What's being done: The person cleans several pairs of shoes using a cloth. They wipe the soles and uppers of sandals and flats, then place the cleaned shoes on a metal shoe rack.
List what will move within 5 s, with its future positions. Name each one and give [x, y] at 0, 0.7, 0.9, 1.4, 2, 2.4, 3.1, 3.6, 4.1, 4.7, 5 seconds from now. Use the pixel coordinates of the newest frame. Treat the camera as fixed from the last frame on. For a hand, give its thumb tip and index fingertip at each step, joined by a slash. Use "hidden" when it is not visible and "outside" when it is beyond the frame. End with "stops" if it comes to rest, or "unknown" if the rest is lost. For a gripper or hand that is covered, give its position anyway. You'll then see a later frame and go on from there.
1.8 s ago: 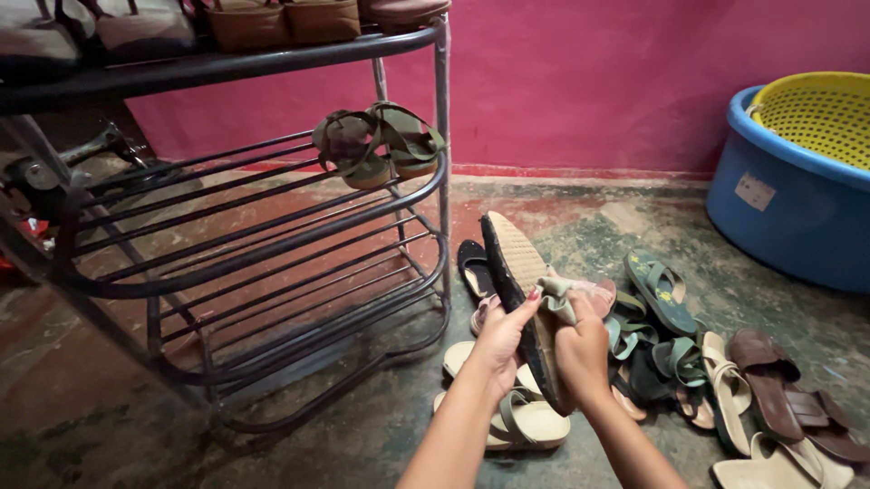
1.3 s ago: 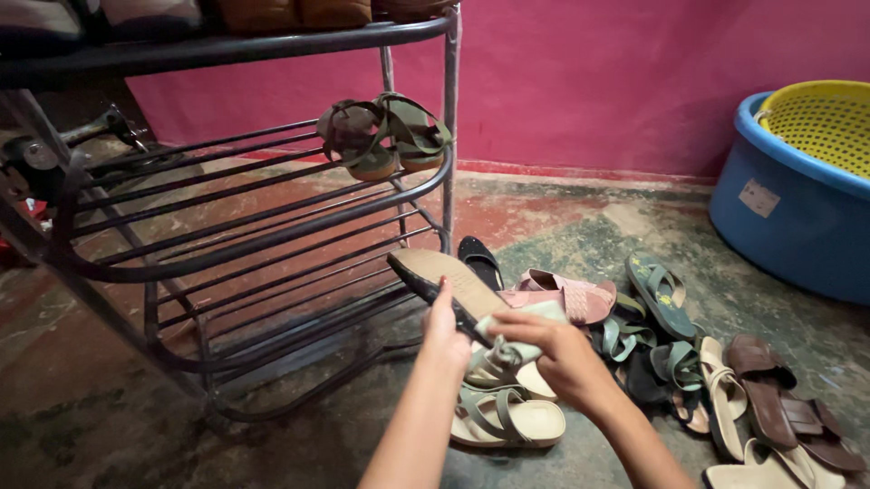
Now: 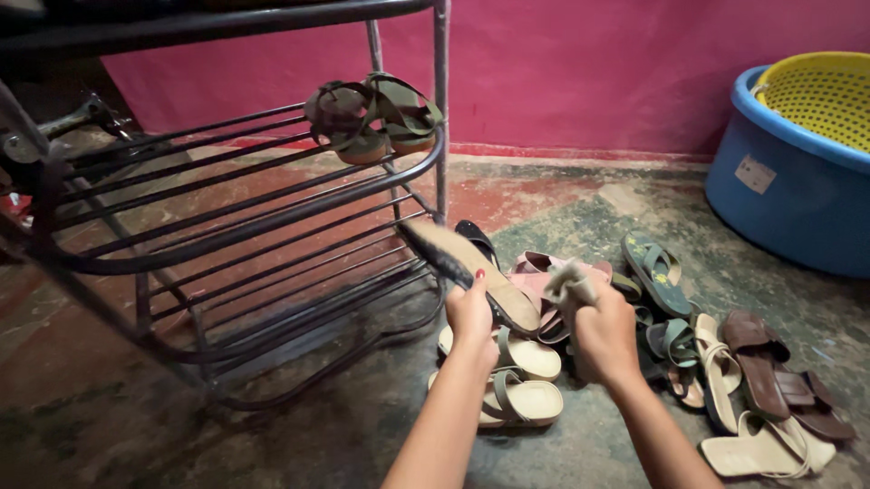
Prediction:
black studded flat shoe: [470, 274] [545, 303] [519, 311] [491, 315] [505, 301] [471, 270] [533, 284] [484, 251] [498, 163] [506, 158] [512, 142]
pale green cloth: [571, 289] [591, 287] [566, 301] [566, 338] [567, 267] [499, 281] [570, 307] [502, 236] [562, 166] [527, 168] [513, 127]
left hand: [481, 269]/[489, 278] [531, 279]/[525, 274] [515, 276]/[466, 258] [470, 289]/[464, 283] [437, 256]/[491, 250] [420, 238]/[489, 241] [506, 231]/[547, 247] [449, 163]/[499, 185] [451, 71]/[508, 88] [449, 86]/[510, 97] [457, 77]/[513, 89]
right hand: [585, 313]/[562, 293] [565, 294]/[557, 295] [544, 301]/[535, 301] [562, 311]/[560, 310] [581, 280]/[587, 252] [490, 333]/[481, 294] [518, 277]/[519, 243] [503, 281]/[478, 244] [571, 138]/[562, 84] [543, 152]/[552, 124] [521, 185]/[516, 134]

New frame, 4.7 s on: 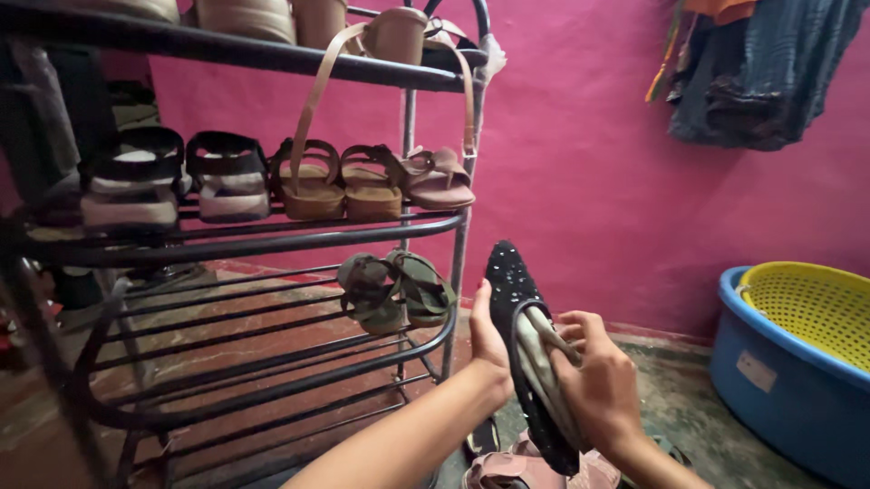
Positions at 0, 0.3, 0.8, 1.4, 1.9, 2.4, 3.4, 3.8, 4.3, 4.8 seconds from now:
black studded flat shoe: [525, 348] [531, 334] [570, 368] [559, 368] [521, 337] [539, 364] [510, 350] [501, 354] [529, 368] [547, 384]
pale green cloth: [544, 360] [533, 329] hidden hidden [529, 375] [550, 347] [520, 352] [523, 364] [527, 379] [569, 359]
left hand: [480, 281]/[531, 296] [487, 274]/[533, 290] [530, 291]/[579, 306] [537, 292]/[577, 317] [479, 265]/[527, 292] [526, 299]/[559, 334] [476, 289]/[510, 307] [476, 294]/[504, 309] [503, 302]/[543, 330] [535, 311]/[566, 339]
right hand: [559, 349]/[567, 324] [540, 381]/[536, 335] [574, 348]/[560, 326] [558, 349]/[552, 325] [547, 421]/[526, 386] [537, 380]/[538, 333] [541, 385]/[520, 365] [565, 417]/[548, 414] [557, 412]/[530, 385] [559, 353]/[548, 327]

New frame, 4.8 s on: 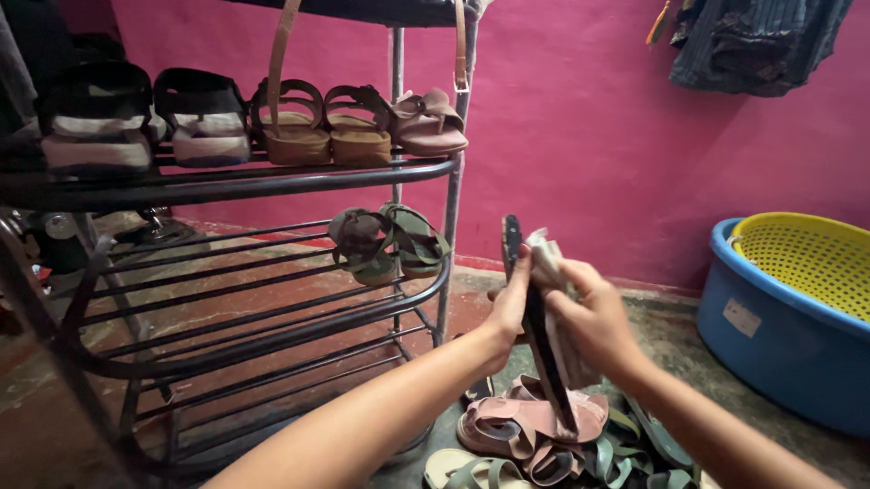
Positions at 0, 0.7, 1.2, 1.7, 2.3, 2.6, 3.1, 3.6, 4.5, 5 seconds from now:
black studded flat shoe: [536, 326] [512, 327] [482, 326] [512, 341] [503, 335] [524, 342] [504, 335] [538, 367] [491, 326] [513, 330]
pale green cloth: [557, 299] [532, 314] [542, 290] [570, 289] [570, 293] [587, 264] [582, 300] [582, 318] [520, 336] [548, 303]
left hand: [524, 254]/[555, 283] [502, 256]/[519, 293] [478, 252]/[511, 281] [493, 258]/[537, 286] [480, 254]/[529, 272] [513, 266]/[554, 284] [472, 252]/[504, 277] [564, 327]/[535, 324] [495, 282]/[519, 303] [517, 286]/[537, 304]
right hand: [548, 294]/[537, 270] [551, 325]/[518, 321] [568, 318]/[535, 286] [587, 315]/[566, 303] [587, 308]/[566, 303] [599, 274]/[580, 229] [588, 305]/[566, 277] [562, 298]/[560, 271] [530, 355]/[500, 323] [553, 311]/[531, 284]

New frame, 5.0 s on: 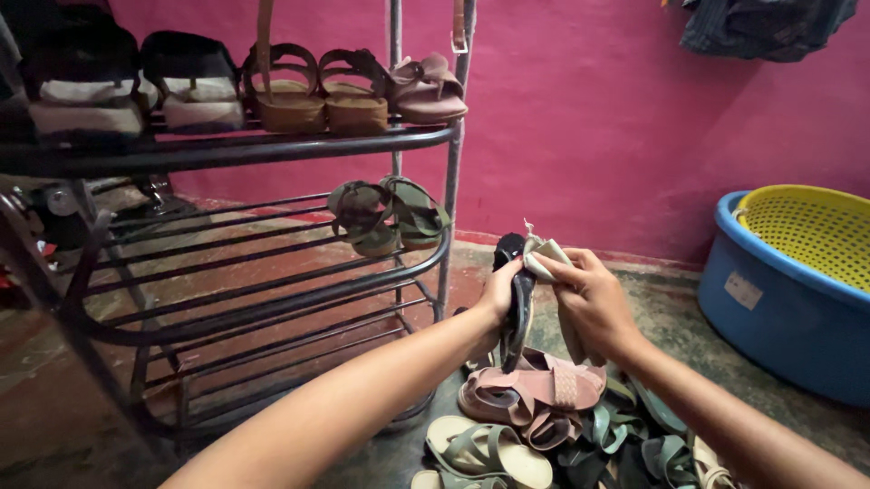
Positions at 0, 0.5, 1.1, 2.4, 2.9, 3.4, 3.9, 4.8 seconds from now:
black studded flat shoe: [515, 302] [482, 295] [497, 279] [570, 290] [573, 294] [539, 289] [516, 280] [512, 285]
pale green cloth: [551, 272] [498, 323] [531, 297] [576, 256] [586, 335] [544, 276] [526, 336] [612, 299]
left hand: [519, 258]/[540, 276] [497, 280]/[513, 295] [509, 285]/[510, 283] [564, 306]/[569, 276] [566, 308]/[576, 270] [528, 279]/[539, 271] [498, 262]/[508, 245] [499, 266]/[495, 262]
right hand: [555, 280]/[534, 253] [524, 359]/[488, 324] [545, 326]/[515, 301] [578, 270]/[574, 259] [582, 277]/[587, 276] [555, 305]/[531, 284] [556, 345]/[513, 350] [598, 264]/[589, 258]

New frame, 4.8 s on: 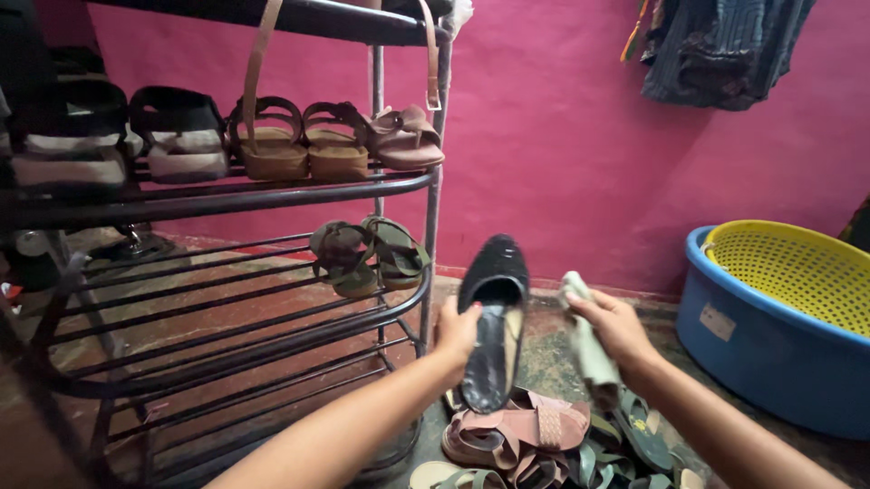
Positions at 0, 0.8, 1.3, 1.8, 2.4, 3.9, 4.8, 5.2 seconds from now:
black studded flat shoe: [492, 323] [501, 338] [519, 320] [511, 295] [495, 303] [499, 348] [528, 338] [522, 375]
pale green cloth: [587, 337] [560, 291] [538, 218] [547, 215] [554, 280] [552, 247] [566, 287] [550, 333]
left hand: [479, 305]/[474, 301] [485, 259]/[504, 276] [510, 217]/[524, 244] [501, 195]/[518, 213] [498, 215]/[516, 242] [518, 250]/[538, 274] [535, 243]/[551, 272] [502, 279]/[534, 300]
right hand: [572, 303]/[564, 296] [552, 288]/[547, 274] [543, 236]/[533, 207] [559, 235]/[543, 205] [535, 296]/[502, 272] [564, 269]/[548, 238] [565, 284]/[554, 252] [535, 309]/[546, 276]

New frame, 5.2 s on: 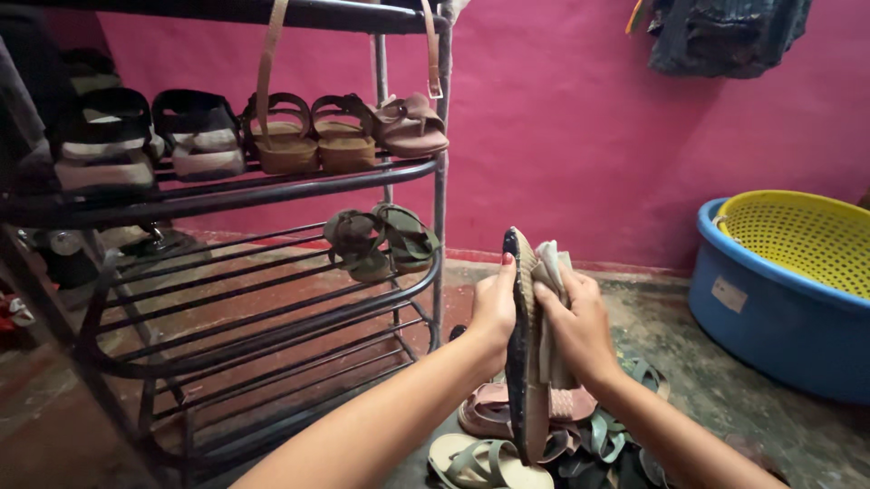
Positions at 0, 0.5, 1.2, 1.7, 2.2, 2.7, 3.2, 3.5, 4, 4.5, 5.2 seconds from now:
black studded flat shoe: [526, 346] [548, 347] [513, 324] [523, 338] [526, 353] [497, 327] [530, 350] [551, 349] [498, 308] [509, 321] [516, 320]
pale green cloth: [552, 306] [588, 306] [524, 353] [528, 329] [544, 316] [523, 328] [551, 323] [586, 294] [512, 364] [528, 348] [519, 356]
left hand: [505, 256]/[537, 275] [551, 291]/[551, 313] [491, 275]/[517, 283] [501, 284]/[520, 290] [513, 297]/[532, 302] [477, 277]/[498, 282] [537, 315]/[538, 316] [555, 337]/[558, 327] [488, 291]/[494, 290] [498, 301]/[507, 298] [502, 303]/[512, 303]
right hand: [537, 284]/[548, 252] [566, 273]/[564, 276] [549, 375]/[508, 350] [540, 347]/[519, 323] [562, 342]/[534, 307] [541, 350]/[516, 330] [555, 350]/[535, 314] [596, 319]/[580, 282] [542, 390]/[503, 362] [548, 370]/[513, 342] [532, 379]/[501, 356]

